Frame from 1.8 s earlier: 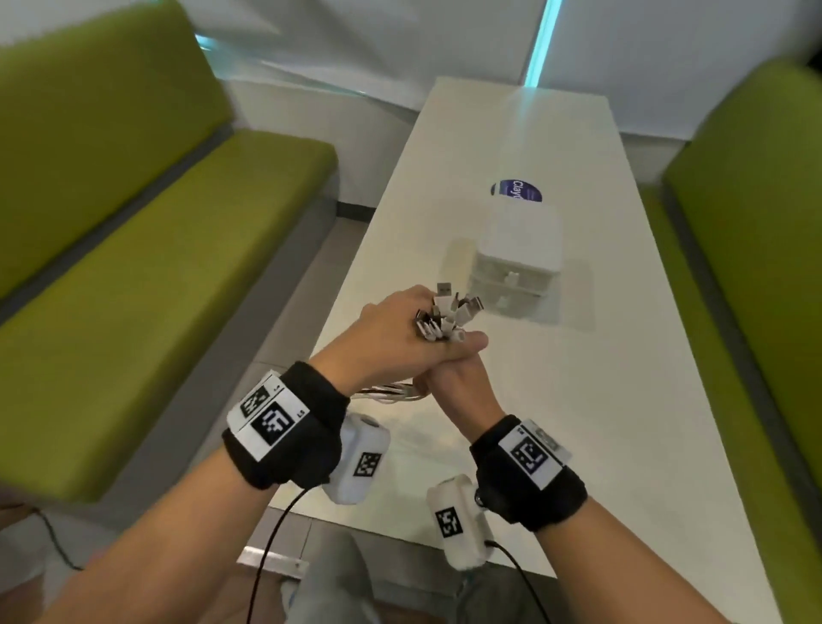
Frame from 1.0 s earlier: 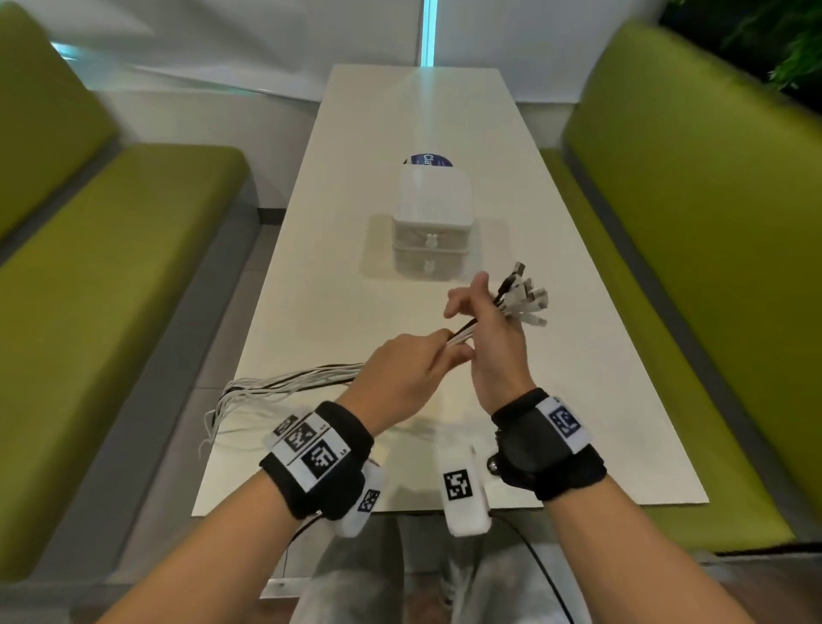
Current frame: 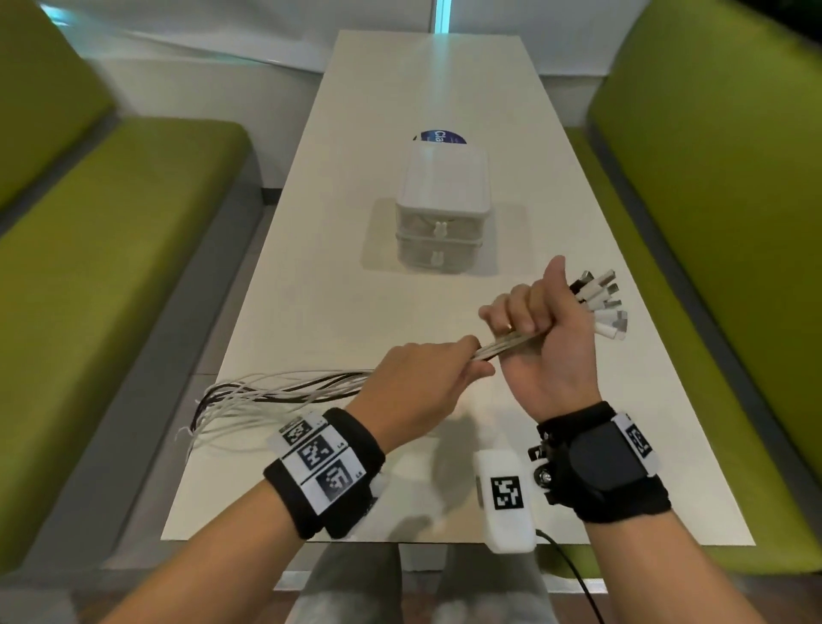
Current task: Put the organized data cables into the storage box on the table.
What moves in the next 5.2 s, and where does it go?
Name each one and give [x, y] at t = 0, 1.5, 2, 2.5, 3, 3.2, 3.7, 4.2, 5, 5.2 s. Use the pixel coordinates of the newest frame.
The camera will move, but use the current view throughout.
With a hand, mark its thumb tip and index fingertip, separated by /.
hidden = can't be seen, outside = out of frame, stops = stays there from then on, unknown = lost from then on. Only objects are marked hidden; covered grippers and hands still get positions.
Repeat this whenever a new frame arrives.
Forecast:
bundle of white and black data cables: [488, 350] [437, 386] [424, 364] [438, 374] [435, 375] [429, 363] [446, 365] [449, 352] [445, 359] [437, 357]
left hand: [494, 366]/[464, 366] [404, 385]/[363, 382] [410, 367]/[369, 367] [396, 360]/[347, 367] [396, 349]/[355, 370] [393, 335]/[356, 375] [390, 336]/[353, 378] [408, 334]/[397, 374] [438, 373]/[431, 358] [439, 366]/[413, 368]
right hand: [551, 258]/[549, 325] [415, 306]/[414, 343] [375, 348]/[393, 392] [397, 357]/[406, 391] [391, 375]/[396, 396] [393, 370]/[401, 390] [409, 379]/[408, 381] [413, 324]/[444, 343] [439, 295]/[449, 332] [445, 287]/[433, 310]

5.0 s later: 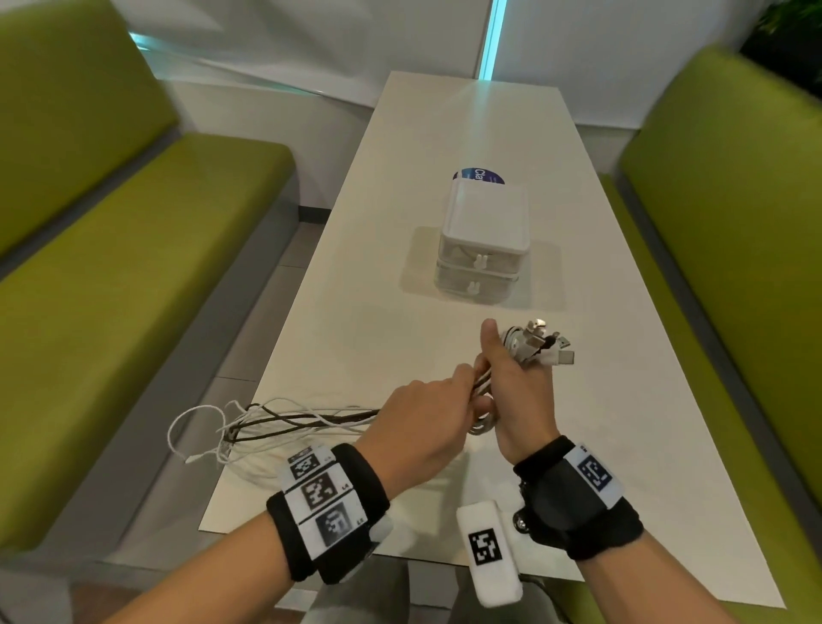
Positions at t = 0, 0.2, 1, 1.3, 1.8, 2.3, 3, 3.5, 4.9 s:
bundle of white and black data cables: [485, 383] [478, 381] [494, 402] [492, 396] [512, 387] [503, 381] [506, 388] [500, 394] [514, 411]
left hand: [478, 397]/[471, 382] [480, 390]/[451, 390] [420, 416]/[368, 417] [320, 367]/[301, 380] [455, 411]/[438, 399] [366, 369]/[338, 346] [337, 321]/[332, 324] [323, 316]/[311, 317] [286, 335]/[282, 313]
right hand: [485, 323]/[492, 359] [492, 317]/[479, 337] [549, 303]/[566, 354] [524, 303]/[547, 353] [543, 290]/[557, 338] [540, 292]/[559, 338] [532, 302]/[558, 345] [519, 309]/[549, 348] [532, 318]/[566, 348]

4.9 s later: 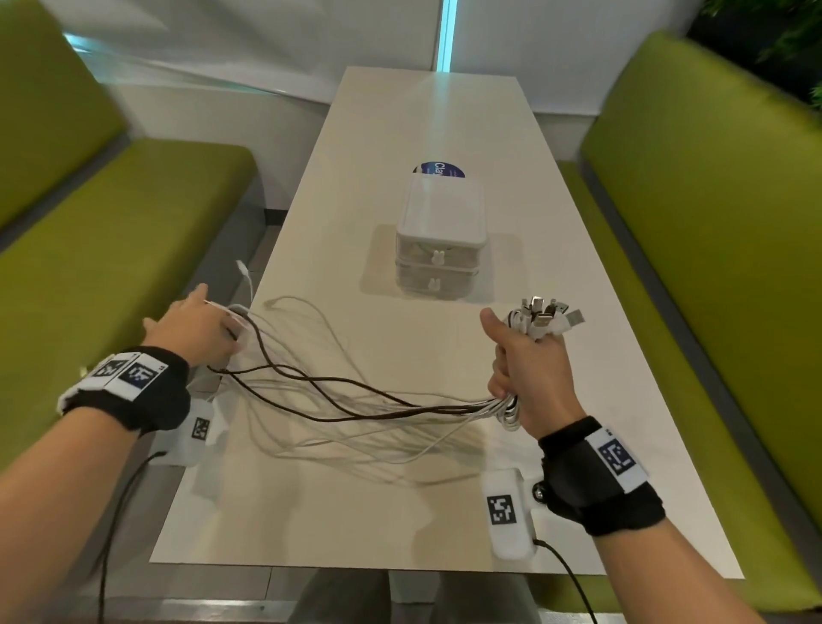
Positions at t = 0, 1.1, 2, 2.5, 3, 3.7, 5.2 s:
bundle of white and black data cables: [475, 408] [454, 381] [436, 375] [441, 376] [465, 385] [440, 372] [449, 391]
left hand: [239, 347]/[235, 325] [422, 399]/[380, 399] [417, 394]/[365, 387] [413, 384]/[367, 380] [418, 341]/[381, 369] [432, 343]/[425, 381] [372, 405]/[349, 409]
right hand: [485, 314]/[519, 342] [432, 331]/[422, 354] [391, 385]/[434, 394] [399, 394]/[438, 408] [418, 366]/[405, 364] [420, 307]/[428, 351] [433, 299]/[449, 329]

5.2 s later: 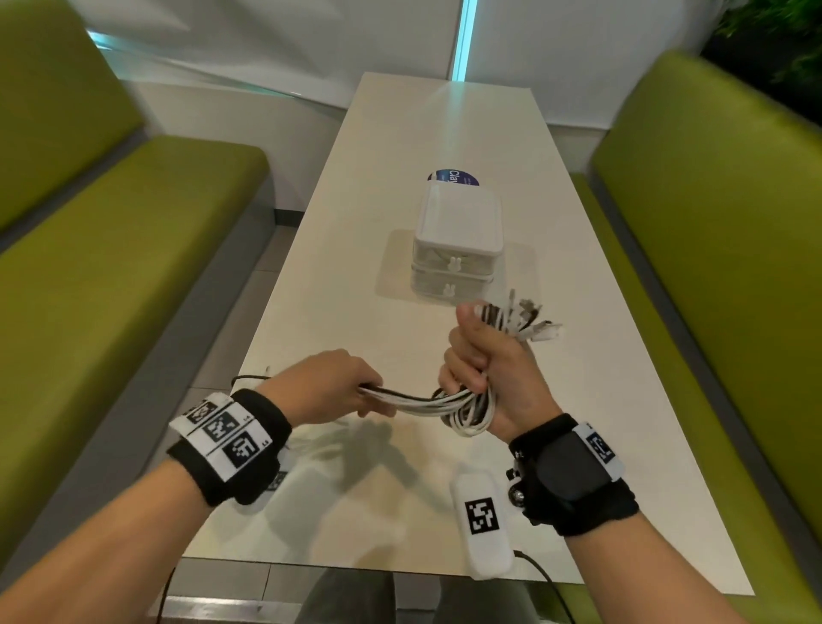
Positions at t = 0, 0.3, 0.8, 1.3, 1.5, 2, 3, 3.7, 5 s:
bundle of white and black data cables: [467, 396] [459, 390] [479, 392] [491, 400] [474, 397] [457, 391] [434, 385] [462, 375] [441, 360]
left hand: [388, 408]/[365, 411] [358, 385]/[356, 400] [480, 432]/[472, 338] [399, 422]/[352, 414] [413, 425]/[384, 419] [451, 406]/[437, 399] [417, 397]/[391, 409] [407, 372]/[378, 404] [417, 317]/[423, 289]
right hand: [458, 305]/[473, 335] [444, 296]/[453, 328] [470, 308]/[496, 356] [458, 333]/[494, 359] [432, 340]/[474, 358] [412, 350]/[443, 388] [414, 412]/[410, 344] [421, 384]/[439, 396] [418, 313]/[415, 340]

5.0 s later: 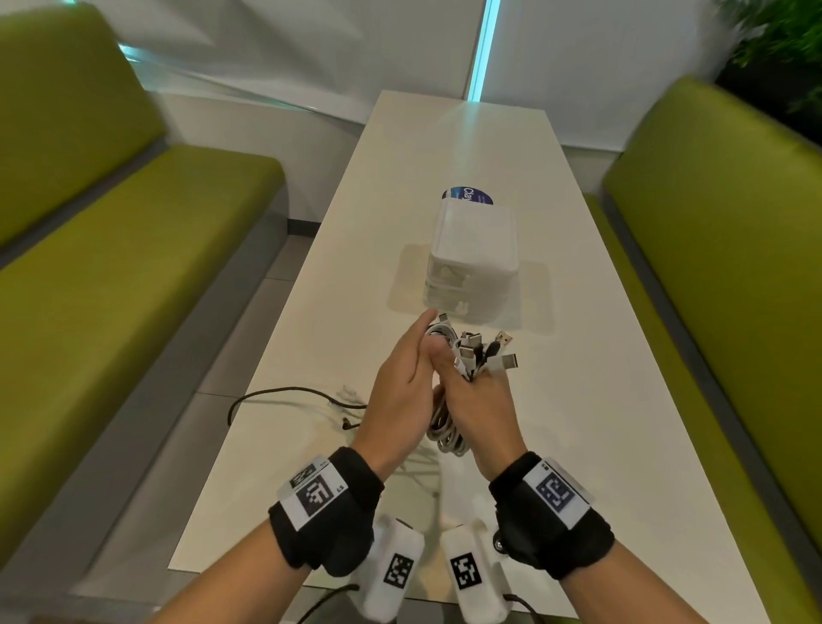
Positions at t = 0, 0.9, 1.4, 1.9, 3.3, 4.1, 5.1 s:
bundle of white and black data cables: [457, 380] [471, 380] [498, 376] [510, 380] [478, 401] [492, 405] [484, 394]
left hand: [435, 335]/[440, 307] [434, 337]/[432, 315] [472, 425]/[440, 449] [441, 448]/[409, 456] [461, 408]/[461, 407] [456, 362]/[455, 334] [460, 335]/[462, 330]
right hand: [436, 332]/[431, 359] [440, 362]/[441, 367] [471, 328]/[493, 347] [477, 351]/[499, 360] [428, 416]/[427, 385] [448, 384]/[449, 379] [440, 401]/[443, 383]

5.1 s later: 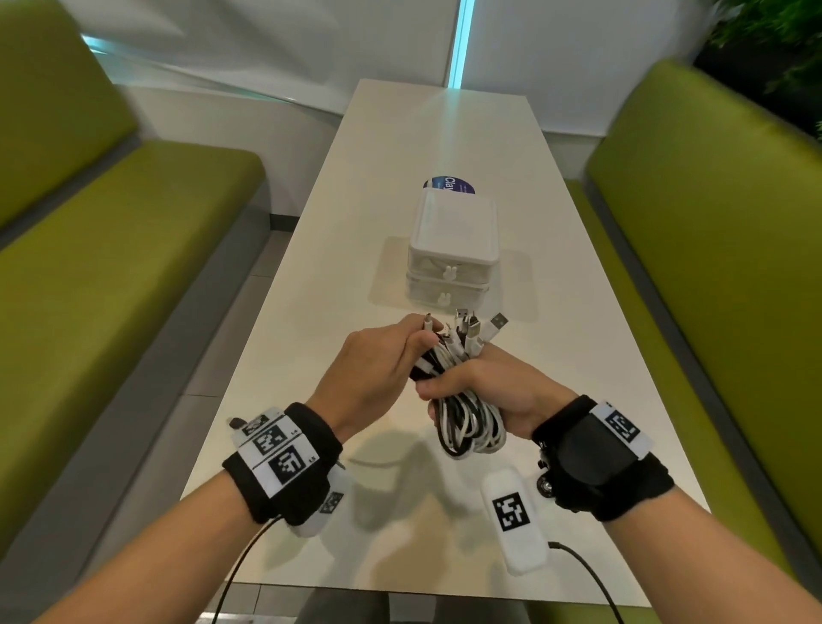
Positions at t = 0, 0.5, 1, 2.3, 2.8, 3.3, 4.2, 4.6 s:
bundle of white and black data cables: [462, 386] [466, 360] [465, 369] [494, 330] [497, 326] [494, 359] [489, 415] [446, 403]
white plastic storage box: [453, 248] [453, 248] [453, 248] [453, 248] [453, 248] [451, 276] [459, 322] [461, 326]
clear plastic lower drawer: [446, 296] [446, 296] [446, 296] [446, 296] [455, 299] [453, 352] [446, 457] [446, 457]
left hand: [434, 328]/[439, 323] [418, 373]/[432, 388] [424, 392]/[433, 380] [439, 293]/[450, 306] [438, 321]/[448, 297] [448, 368]/[468, 361] [424, 367]/[437, 314] [424, 371]/[438, 319]
right hand: [419, 396]/[420, 377] [424, 342]/[444, 331] [439, 352]/[449, 347] [475, 321]/[485, 312] [478, 318]/[487, 309] [478, 360]/[487, 344] [475, 414]/[478, 383] [465, 413]/[465, 398]

